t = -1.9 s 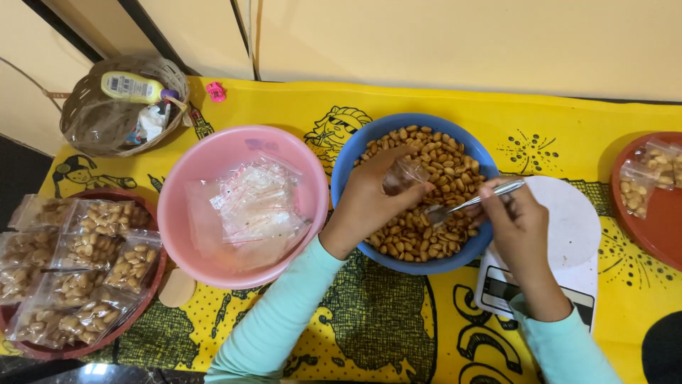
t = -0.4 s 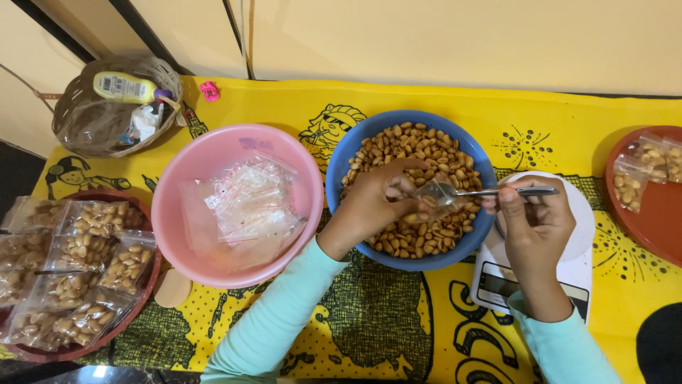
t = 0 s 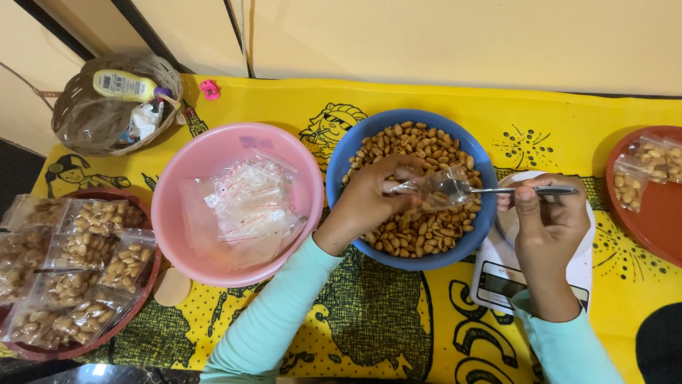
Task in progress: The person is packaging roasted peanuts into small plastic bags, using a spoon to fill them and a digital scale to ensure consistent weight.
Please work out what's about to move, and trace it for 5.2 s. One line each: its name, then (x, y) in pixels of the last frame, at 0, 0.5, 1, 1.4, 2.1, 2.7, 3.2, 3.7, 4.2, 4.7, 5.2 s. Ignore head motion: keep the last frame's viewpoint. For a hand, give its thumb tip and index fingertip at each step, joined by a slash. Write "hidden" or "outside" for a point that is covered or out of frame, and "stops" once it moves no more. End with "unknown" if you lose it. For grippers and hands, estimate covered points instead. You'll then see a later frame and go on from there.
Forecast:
metal spoon: (503, 190) (504, 189) (503, 195) (498, 194) (497, 191) (484, 191) (491, 196) (493, 197) (489, 194) (485, 196) (495, 195)
left hand: (414, 202)/(424, 166) (415, 200)/(421, 173) (414, 192)/(418, 168) (422, 209)/(425, 174) (419, 193)/(425, 169) (421, 192)/(433, 169) (416, 183)/(421, 162) (421, 186)/(427, 167) (435, 207)/(434, 173) (426, 190)/(429, 175) (423, 188)/(426, 176)
right hand: (520, 187)/(532, 188) (527, 187)/(537, 187) (521, 190)/(530, 190) (517, 192)/(523, 193) (518, 191)/(525, 193) (502, 193)/(510, 192) (512, 195)/(522, 197) (515, 194)/(524, 198) (505, 197)/(513, 196) (503, 202)/(512, 199) (515, 195)/(521, 198)

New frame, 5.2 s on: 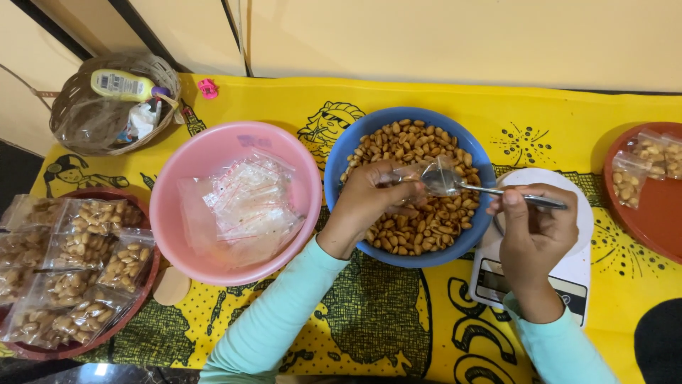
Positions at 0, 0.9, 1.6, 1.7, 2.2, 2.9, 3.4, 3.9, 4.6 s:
metal spoon: (492, 192) (492, 195) (495, 195) (495, 195) (494, 197) (496, 196) (492, 196) (466, 210) (446, 205)
small clear zip bag: (422, 178) (433, 184) (431, 181) (431, 181) (434, 185) (442, 188) (438, 202) (426, 221) (395, 174)
left hand: (421, 185)/(423, 173) (420, 185)/(432, 178) (416, 178)/(421, 176) (417, 180)/(423, 178) (421, 184)/(432, 174) (418, 179)/(435, 173) (417, 174)/(432, 190) (430, 192)/(423, 206) (393, 141)/(403, 147)
right hand: (512, 191)/(518, 194) (512, 195)/(522, 197) (516, 195)/(526, 197) (517, 197)/(525, 197) (516, 199)/(524, 199) (518, 197)/(529, 197) (510, 191)/(518, 194) (484, 209)/(489, 203) (456, 196)/(455, 194)

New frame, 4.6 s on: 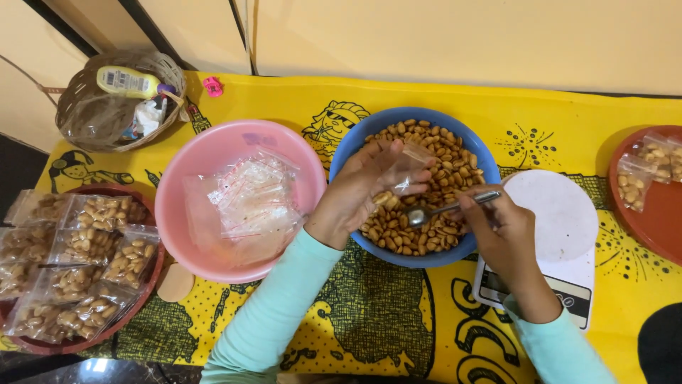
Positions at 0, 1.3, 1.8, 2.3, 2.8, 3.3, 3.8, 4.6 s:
metal spoon: (452, 206) (453, 208) (453, 208) (453, 208) (453, 208) (448, 211) (444, 206) (519, 177)
small clear zip bag: (402, 174) (392, 174) (395, 176) (392, 176) (395, 178) (391, 179) (388, 178) (401, 188)
left hand: (400, 141)/(410, 147) (395, 144)/(403, 148) (397, 141)/(400, 155) (395, 142)/(402, 154) (396, 146)/(411, 153) (392, 145)/(412, 151) (387, 143)/(409, 150) (410, 156)/(424, 164)
right hand: (461, 197)/(461, 195) (448, 292)/(445, 286) unknown

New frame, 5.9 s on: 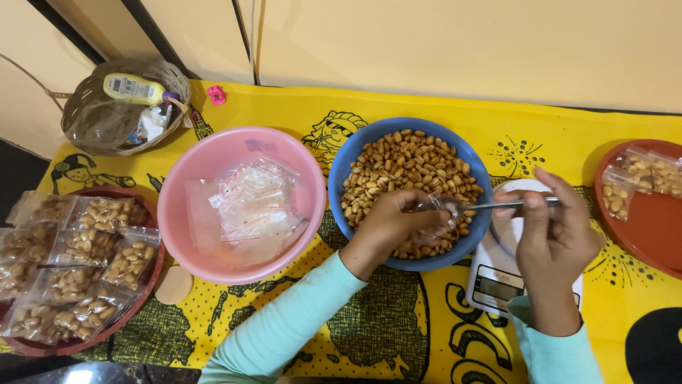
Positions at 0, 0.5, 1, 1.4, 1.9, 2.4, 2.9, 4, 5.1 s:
metal spoon: (493, 206) (514, 209) (502, 209) (499, 208) (503, 207) (492, 211) (490, 210) (434, 210) (526, 155)
small clear zip bag: (433, 222) (440, 223) (440, 219) (442, 215) (442, 217) (443, 219) (442, 221) (392, 170) (411, 195)
left hand: (448, 216)/(443, 212) (430, 231)/(448, 197) (433, 226)/(444, 196) (436, 207)/(448, 186) (429, 210)/(448, 190) (433, 212)/(447, 192) (436, 215)/(452, 195) (376, 137)/(417, 145) (416, 169)/(438, 178)
right hand: (531, 195)/(538, 172) (562, 182)/(566, 162) (549, 188)/(553, 175) (551, 190)/(553, 181) (560, 196)/(562, 187) (544, 195)/(541, 187) (538, 192)/(536, 186) (468, 191)/(460, 185) (569, 132)/(568, 127)

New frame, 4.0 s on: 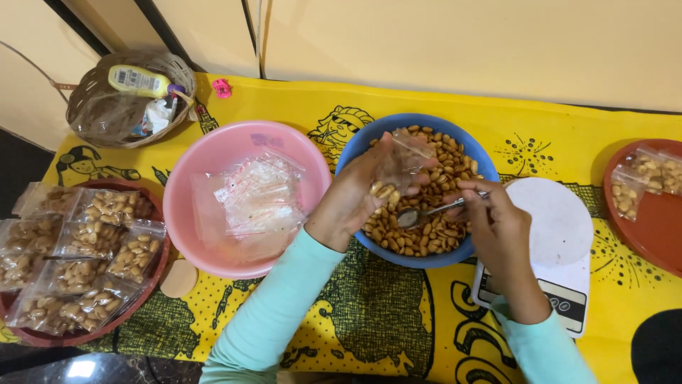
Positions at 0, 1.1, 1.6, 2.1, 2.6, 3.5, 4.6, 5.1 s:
metal spoon: (442, 208) (538, 154) (502, 168) (483, 190) (477, 195) (444, 190) (486, 187) (496, 183)
small clear zip bag: (401, 167) (420, 193) (425, 203) (436, 215) (439, 219) (397, 178) (435, 216) (434, 214)
left hand: (386, 134)/(426, 142) (426, 167)/(447, 176) (434, 172)/(455, 185) (445, 187)/(465, 206) (448, 191)/(469, 215) (395, 144)/(415, 153) (444, 187)/(463, 196) (443, 184)/(464, 203)
right hand: (477, 190)/(469, 183) (583, 131)/(582, 126) (540, 149)/(535, 141) (520, 169)/(511, 159) (514, 172)/(503, 167) (459, 166)/(451, 163) (519, 165)/(511, 157) (528, 163)/(524, 160)

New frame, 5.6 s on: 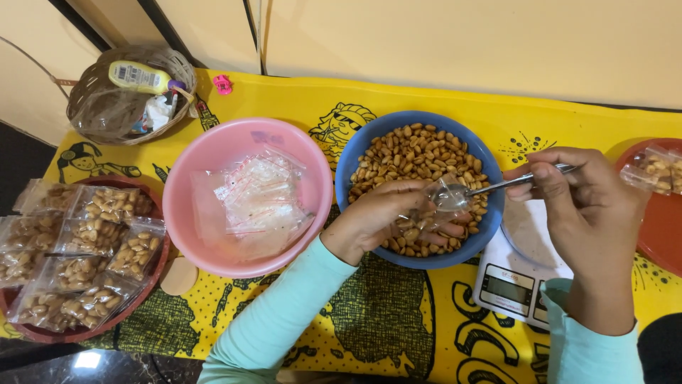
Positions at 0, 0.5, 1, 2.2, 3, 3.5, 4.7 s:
metal spoon: (505, 183) (508, 188) (515, 183) (476, 176) (519, 168) (526, 163) (465, 185)
small clear zip bag: (432, 208) (437, 211) (437, 216) (399, 174) (431, 208) (427, 203) (397, 183)
left hand: (430, 202)/(444, 197) (438, 207)/(458, 202) (442, 198)/(464, 205) (398, 145)/(422, 146) (436, 171)/(462, 185) (432, 168)/(456, 187) (396, 158)/(421, 158)
right hand: (539, 163)/(536, 160) (541, 161)/(539, 156) (554, 152)/(554, 148) (505, 154)/(495, 151) (560, 144)/(555, 141) (567, 138)/(561, 136) (489, 180)/(486, 175)

